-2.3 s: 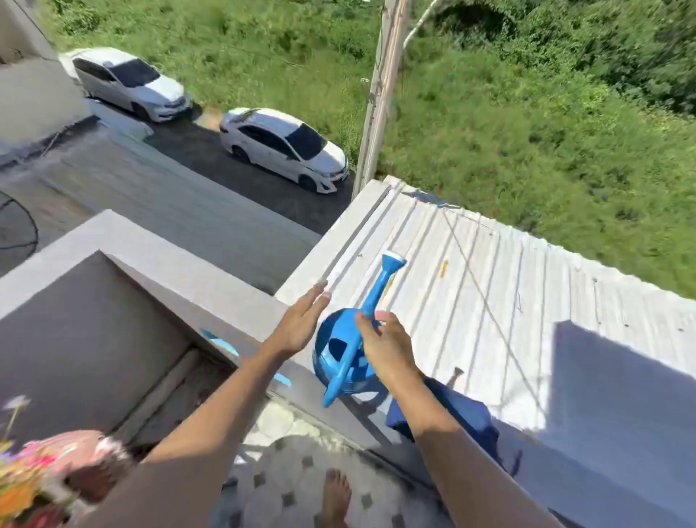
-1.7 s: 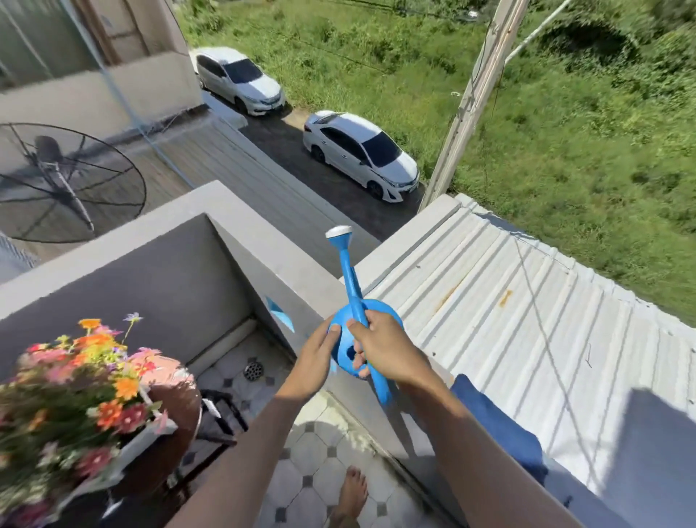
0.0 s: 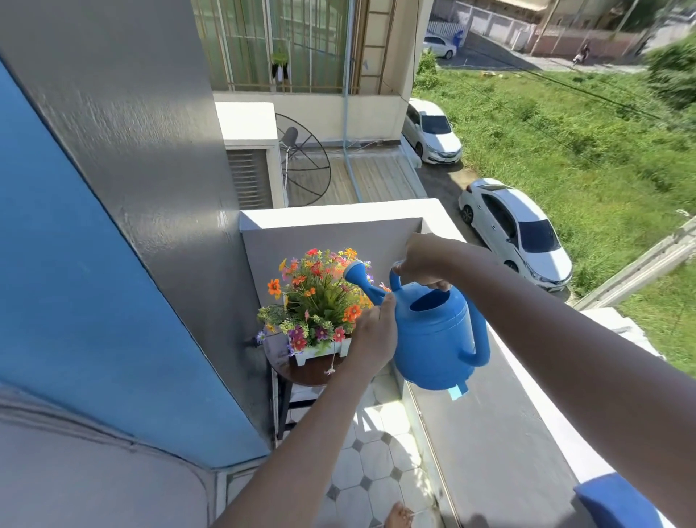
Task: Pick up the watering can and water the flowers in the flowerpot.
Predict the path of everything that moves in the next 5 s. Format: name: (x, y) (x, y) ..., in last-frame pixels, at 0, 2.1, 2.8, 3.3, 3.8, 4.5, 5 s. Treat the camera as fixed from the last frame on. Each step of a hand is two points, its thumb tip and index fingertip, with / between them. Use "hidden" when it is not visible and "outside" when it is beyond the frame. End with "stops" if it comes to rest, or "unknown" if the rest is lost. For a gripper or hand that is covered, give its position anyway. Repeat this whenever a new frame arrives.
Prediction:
blue watering can: (433, 335) (430, 375) (438, 356) (411, 321) (395, 298) (444, 335) (421, 357)
left hand: (393, 291)/(394, 307) (378, 328)/(380, 342) (389, 309)/(400, 329) (363, 277)/(378, 309) (349, 263)/(353, 276) (401, 283)/(407, 307) (373, 308)/(381, 333)
right hand: (403, 265)/(418, 272) (391, 296)/(405, 305) (399, 280)/(416, 292) (371, 253)/(389, 264) (361, 229)/(375, 243) (403, 257)/(427, 275) (385, 274)/(406, 293)

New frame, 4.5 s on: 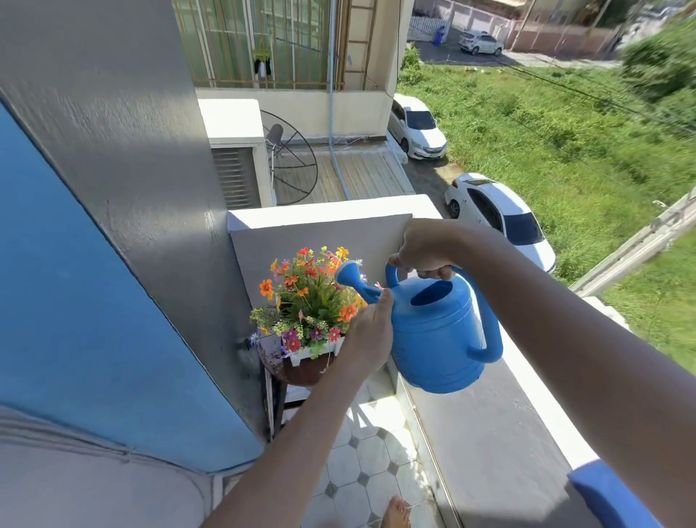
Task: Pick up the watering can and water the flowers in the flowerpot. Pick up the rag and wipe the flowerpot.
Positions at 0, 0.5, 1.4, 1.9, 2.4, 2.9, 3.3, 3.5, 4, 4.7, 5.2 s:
blue watering can: (435, 333) (413, 353) (489, 373) (577, 379) (563, 390) stops
dark blue rag: (611, 495) (611, 495) (611, 495) (611, 495) (611, 495) outside outside outside (470, 416) (401, 366) (383, 341)
white flowerpot with colorful flowers: (309, 311) (309, 311) (309, 311) (309, 311) (309, 311) (309, 311) (309, 311) (309, 311) (309, 311) (298, 317) (294, 312)
left hand: (391, 283)/(398, 306) (364, 310)/(372, 334) (498, 339)/(493, 354) (579, 351)/(574, 371) (579, 336)/(566, 348) (663, 517)/(628, 485) (635, 522)/(604, 501) (632, 513)/(607, 498) (473, 385)/(470, 406) (344, 339)/(354, 346) (321, 325)/(333, 330)
right hand: (393, 256)/(417, 274) (375, 275)/(397, 293) (531, 354)/(524, 359) (618, 372)/(614, 366) (634, 399)/(619, 390) outside outside outside/(641, 519) (473, 440)/(479, 404) (412, 352)/(409, 359) (385, 322)/(387, 325)

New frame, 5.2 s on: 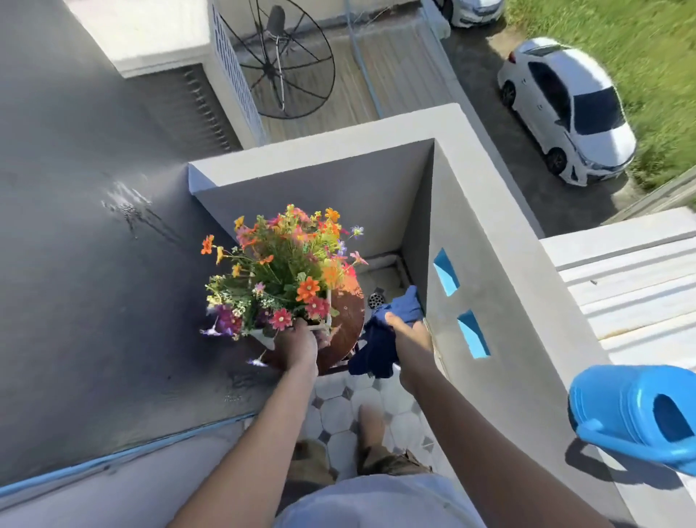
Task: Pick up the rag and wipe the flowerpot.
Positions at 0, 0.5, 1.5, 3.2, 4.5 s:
dark blue rag: (384, 335) (355, 245) (336, 219) (340, 210) (345, 204)
white flowerpot with colorful flowers: (286, 283) (281, 230) (253, 164) (246, 148) (259, 137)
left hand: (301, 322)/(315, 329) (275, 276)/(288, 289) (263, 238)/(289, 241) (239, 230)/(267, 226) (265, 214)/(288, 217)
right hand: (383, 316)/(387, 316) (350, 239)/(351, 228) (335, 208)/(341, 187) (325, 216)/(328, 199) (339, 196)/(349, 179)

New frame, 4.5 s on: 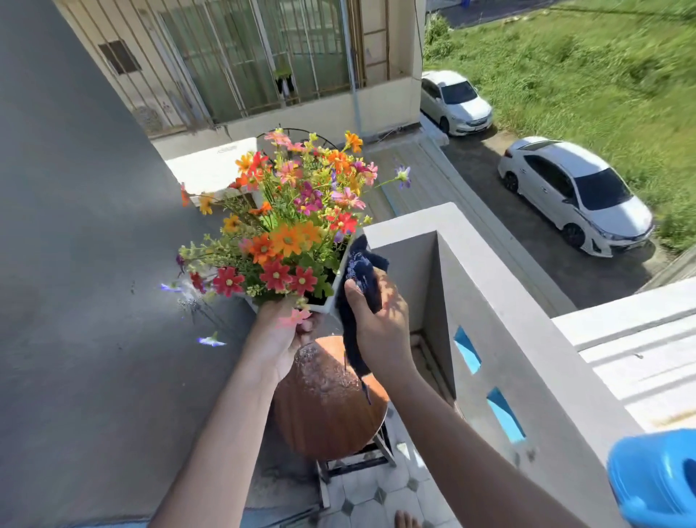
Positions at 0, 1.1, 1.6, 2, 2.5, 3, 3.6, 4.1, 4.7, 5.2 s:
dark blue rag: (359, 290) hidden (362, 365) (349, 335) (343, 286) (340, 326) (364, 261) (332, 307) (372, 270) (398, 304)
white flowerpot with colorful flowers: (291, 240) (335, 277) (309, 279) (290, 273) (262, 264) (256, 266) (270, 260) (256, 248) (281, 259) (302, 270)
left hand: (299, 301)/(316, 302) (270, 281)/(272, 302) (328, 305)/(292, 327) unknown

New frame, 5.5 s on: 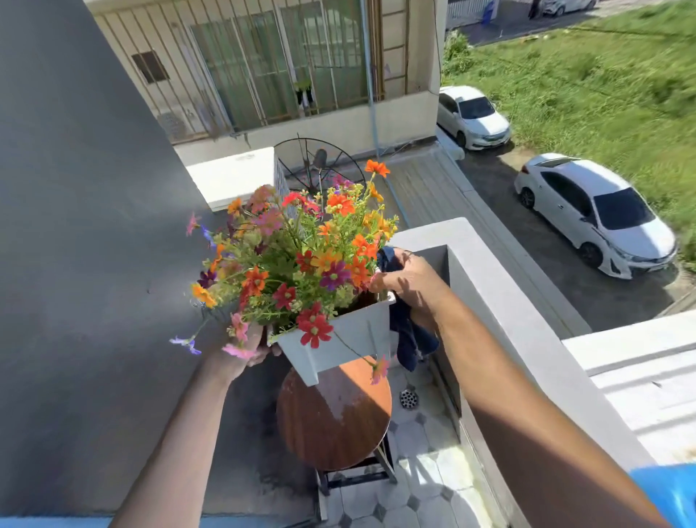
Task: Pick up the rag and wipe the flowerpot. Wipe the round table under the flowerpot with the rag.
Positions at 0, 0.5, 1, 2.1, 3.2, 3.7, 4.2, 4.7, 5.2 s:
dark blue rag: (391, 319) (374, 326) (353, 322) (352, 317) (349, 327) (411, 309) (399, 318) (379, 313) (310, 342)
white flowerpot with colorful flowers: (315, 269) (324, 256) (291, 266) (270, 256) (272, 253) (309, 259) (292, 269) (280, 257) (245, 236)

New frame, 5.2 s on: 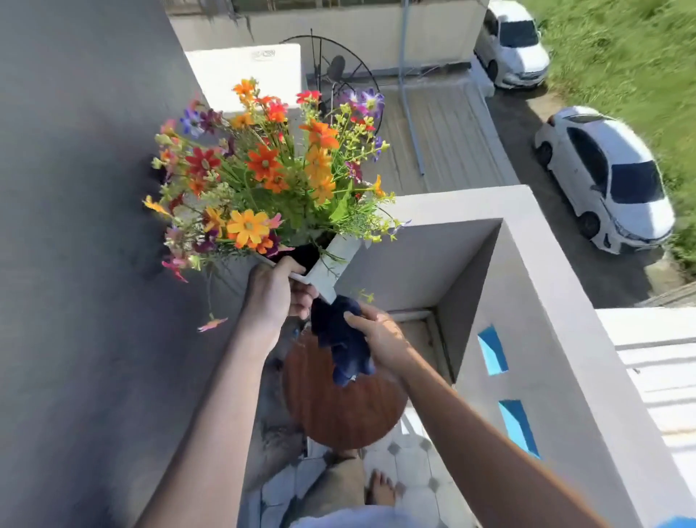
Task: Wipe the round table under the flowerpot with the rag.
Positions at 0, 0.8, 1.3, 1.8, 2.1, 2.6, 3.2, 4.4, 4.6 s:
dark blue rag: (341, 335) (313, 354) (326, 347) (309, 399) (366, 380) (369, 347) (337, 380) (351, 369) (298, 388)
white flowerpot with colorful flowers: (277, 194) (270, 257) (280, 262) (277, 269) (280, 270) (279, 269) (279, 278) stops
left hand: (300, 269)/(310, 281) (282, 303)/(292, 313) (291, 306)/(304, 316) stops
right hand: (345, 316)/(337, 309) (320, 369)/(321, 349) (339, 373)/(334, 346) (322, 417)/(320, 398) (379, 392)/(378, 379) (372, 348)/(383, 334) (289, 378)/(286, 367) (316, 347)/(322, 336) (289, 400)/(292, 387)

